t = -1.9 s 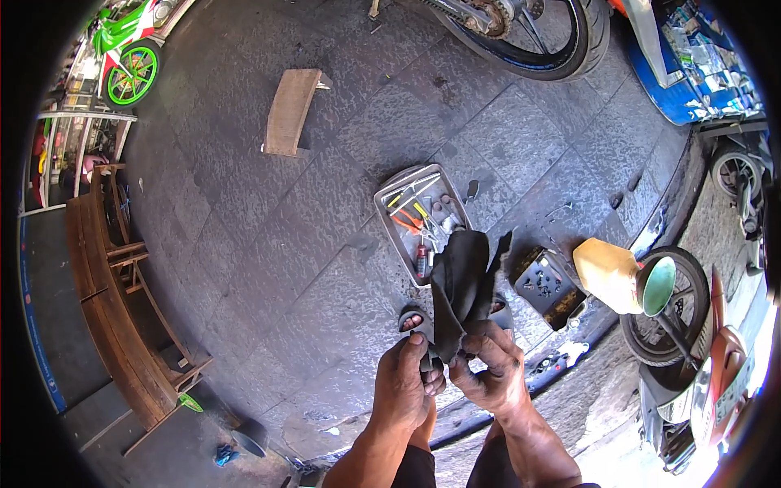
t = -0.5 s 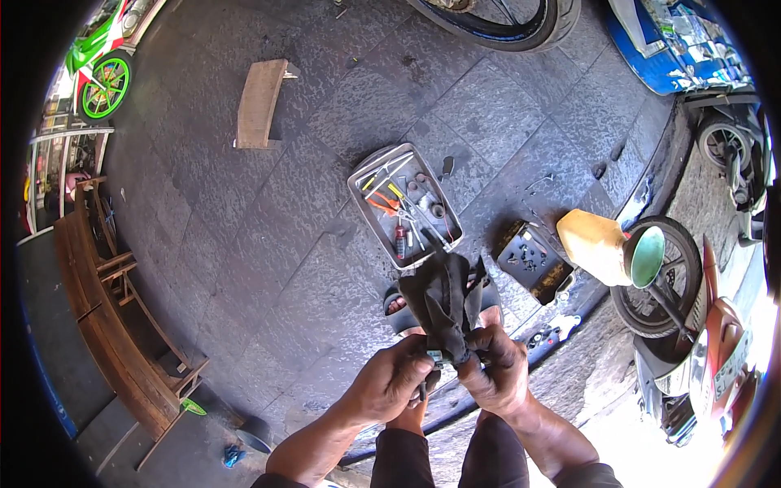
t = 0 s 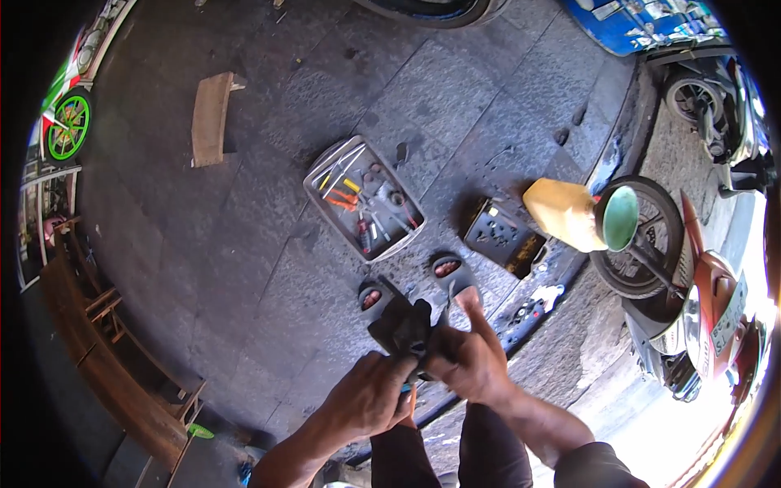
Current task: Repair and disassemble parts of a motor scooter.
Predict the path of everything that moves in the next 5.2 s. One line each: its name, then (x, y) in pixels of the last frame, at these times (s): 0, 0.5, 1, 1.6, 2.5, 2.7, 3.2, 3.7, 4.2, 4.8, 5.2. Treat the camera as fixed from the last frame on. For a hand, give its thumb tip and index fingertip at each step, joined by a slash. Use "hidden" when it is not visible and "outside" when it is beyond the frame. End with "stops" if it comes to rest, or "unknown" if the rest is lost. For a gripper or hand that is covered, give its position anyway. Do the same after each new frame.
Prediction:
dark grey rag: (405, 327) (424, 301) (413, 311) (394, 269) (367, 214) (367, 214) (367, 214) (367, 214) hidden hidden hidden
small fuel injector: (408, 381) (398, 365) (387, 352) (337, 352) (350, 410) (361, 422) outside hidden hidden hidden hidden
left hand: (410, 392)/(416, 352) (407, 387)/(395, 343) (370, 366)/(395, 334) (314, 378)/(344, 332) (365, 441)/(356, 382) (363, 462)/(354, 383) outside/(393, 460) unknown
right hand: (426, 359)/(433, 353) (447, 332)/(435, 324) (431, 351)/(418, 333) (402, 301)/(388, 286) (404, 408)/(395, 391) (418, 427)/(415, 408) outside unknown

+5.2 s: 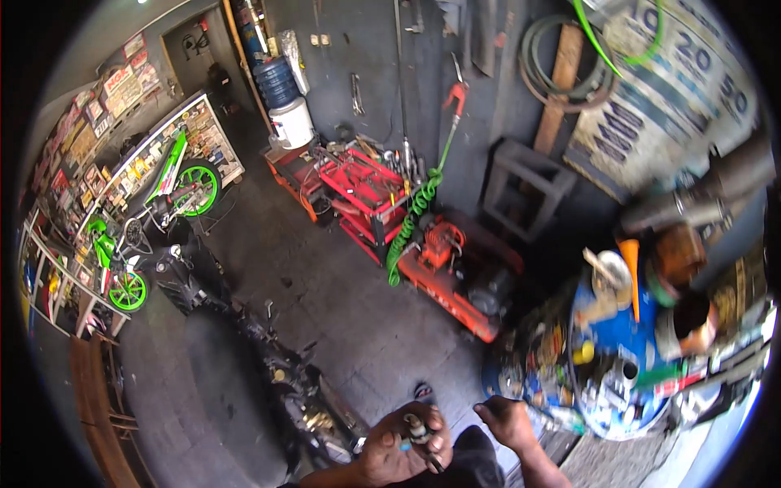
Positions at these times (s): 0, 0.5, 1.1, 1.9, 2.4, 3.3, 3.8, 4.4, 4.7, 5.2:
small fuel injector: (419, 436) hidden hidden (293, 194) (253, 198) (231, 201) (232, 199) (231, 208) (236, 206) (239, 209)
red air blow gun with green coiled hose: (458, 96) (458, 96) (458, 96) (422, 137) (299, 185) (277, 182) (276, 179) (287, 186) (289, 202) (290, 195)
left hand: (384, 432)/(435, 425) (352, 328)/(361, 326) (341, 310)/(351, 310) (296, 193)/(299, 190) (257, 195)/(255, 190) (227, 201)/(236, 197) (227, 198)/(239, 196) (222, 204)/(234, 201) stops
right hand: (475, 408)/(484, 408) (419, 271)/(429, 272) (419, 258)/(430, 262) (419, 147)/(426, 146) (311, 212)/(315, 203) (296, 204)/(294, 195) (294, 201)/(293, 194) (306, 209)/(306, 202) (308, 223)/(308, 214) (305, 219)/(307, 211)

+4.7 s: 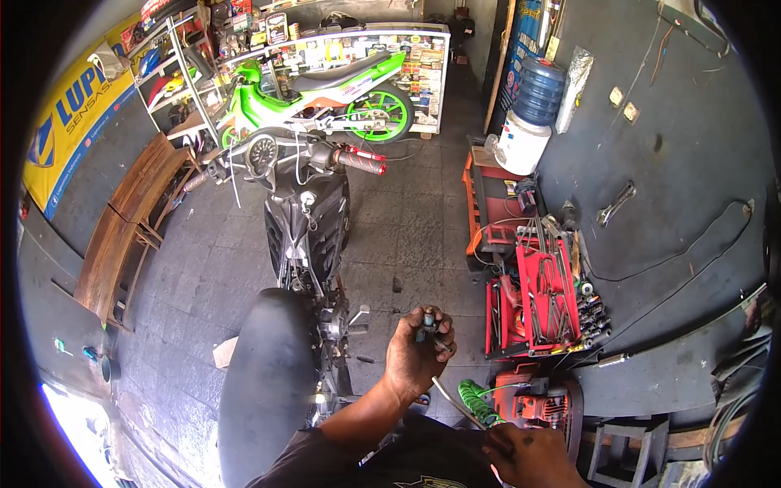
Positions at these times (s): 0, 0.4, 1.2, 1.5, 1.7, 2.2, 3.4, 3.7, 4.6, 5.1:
small fuel injector: (430, 327) (431, 338) (431, 343) (432, 341) (429, 341) (434, 347) (461, 349) (461, 346) hidden hidden
red air blow gun with green coiled hose: (498, 440) (508, 437) (502, 441) (501, 440) (501, 441) (490, 440) (505, 437) (506, 437) (439, 423) (463, 424)
left hand: (416, 310)/(436, 317) (418, 316)/(435, 325) (426, 321)/(443, 315) (426, 319)/(444, 317) (425, 317)/(442, 317) (428, 323)/(447, 324) (460, 346)/(470, 341) (464, 345)/(474, 341) (397, 407)/(400, 413) (381, 422)/(385, 429)
right hand: (490, 449)/(498, 433) (491, 446)/(500, 429) (487, 449)/(497, 434) (487, 447)/(496, 433) (484, 447)/(495, 434) (481, 443)/(489, 429) (495, 440)/(506, 429) (498, 439)/(511, 429) (438, 422)/(438, 427) (464, 422)/(465, 423)

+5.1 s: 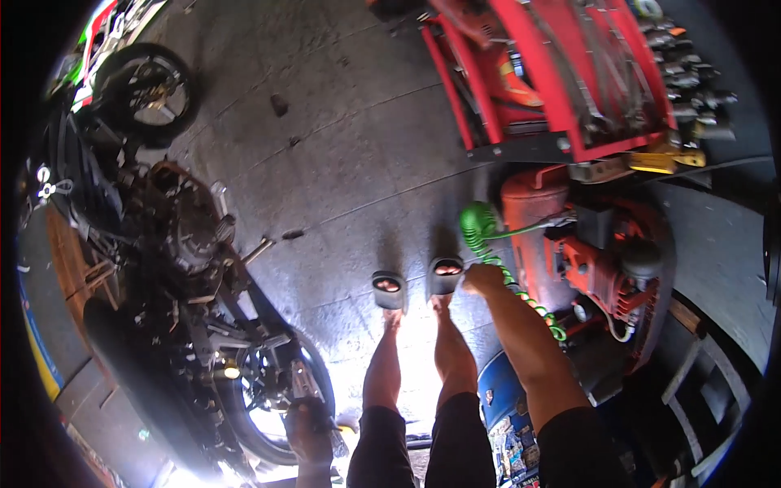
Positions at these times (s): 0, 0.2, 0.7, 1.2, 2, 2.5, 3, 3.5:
red air blow gun with green coiled hose: (470, 281) (453, 296) (495, 324) (524, 363) (611, 403) hidden hidden hidden
left hand: (299, 404)/(316, 403) (296, 400)/(313, 403) (502, 276)/(506, 258) (547, 244)/(545, 227) (482, 262)/(485, 253) (304, 320)/(311, 299) (352, 422)/(361, 406) outside/(410, 486)
right hand: (468, 284)/(470, 282) (455, 299)/(464, 305) (481, 326)/(490, 333) (514, 359)/(511, 361) (610, 395)/(601, 391) unknown

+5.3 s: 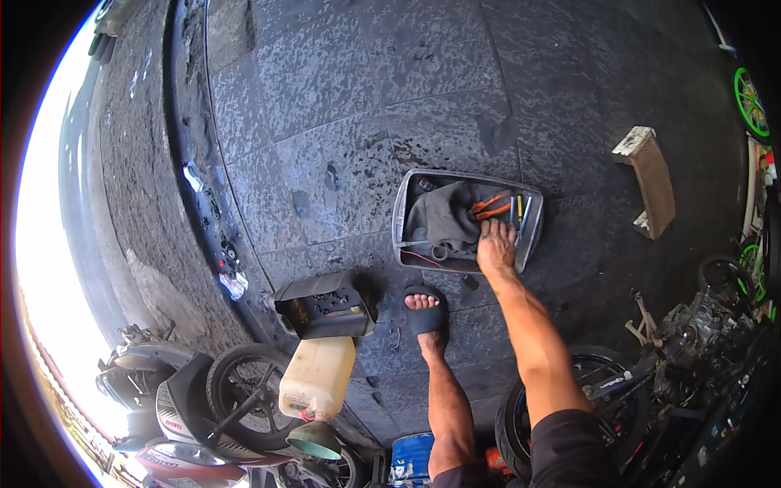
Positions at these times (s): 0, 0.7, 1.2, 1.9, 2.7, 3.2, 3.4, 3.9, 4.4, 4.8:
yellow-handled screwdriver: hidden (551, 310) (275, 288) (68, 227) (127, 343) (199, 366) (201, 364) (199, 366) (199, 366) (145, 405)
metal T-handle socket wrench: (512, 217) (548, 290) (262, 281) (57, 239) (110, 358) (109, 408) (120, 419) stops
left hand: outside outside (291, 477)/(299, 468) (89, 355)/(96, 350) (132, 357)/(131, 352) (202, 370)/(209, 368) (204, 369)/(213, 369) (204, 370)/(214, 371) (204, 369)/(212, 371) (142, 414)/(147, 419)
right hand: (485, 232)/(486, 222) (558, 313)/(567, 315) (189, 2)/outside (54, 227)/(54, 227) (110, 364)/(113, 349) (111, 401)/(110, 399) (123, 414)/(123, 412) (125, 415)/(126, 414) (128, 417)/(129, 417) (132, 416)/(129, 419)

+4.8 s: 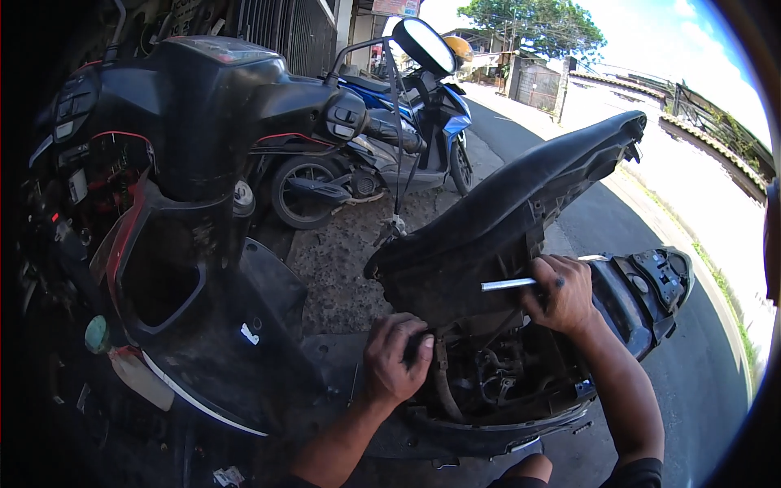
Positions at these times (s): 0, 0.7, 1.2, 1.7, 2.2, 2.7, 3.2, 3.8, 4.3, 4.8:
metal T-handle socket wrench: (535, 282) (526, 280) (542, 266) (527, 254) (535, 252) (527, 252) (524, 249) (523, 251) (524, 251) (531, 255)
black scooter seat with storage box: (488, 238) (520, 208) (511, 204) (511, 202) (508, 206) (504, 200) (472, 201) (456, 227) (457, 235) (448, 239)
left hand: (430, 338)/(421, 322) (524, 209)/(481, 170) (498, 194)/(468, 169) (498, 187)/(468, 167) (491, 193)/(466, 173) (480, 170)/(453, 169) (414, 191)/(399, 181) (405, 213)/(397, 202) (405, 223)/(395, 210) (387, 220)/(375, 214)
right hand: (528, 290)/(540, 277) (518, 288)/(535, 276) (527, 276)/(545, 268) (510, 259)/(530, 252) (507, 264)/(527, 232) (510, 248)/(529, 242) (506, 241)/(525, 239) (503, 254)/(524, 249) (505, 253)/(527, 252) (511, 253)/(532, 254)

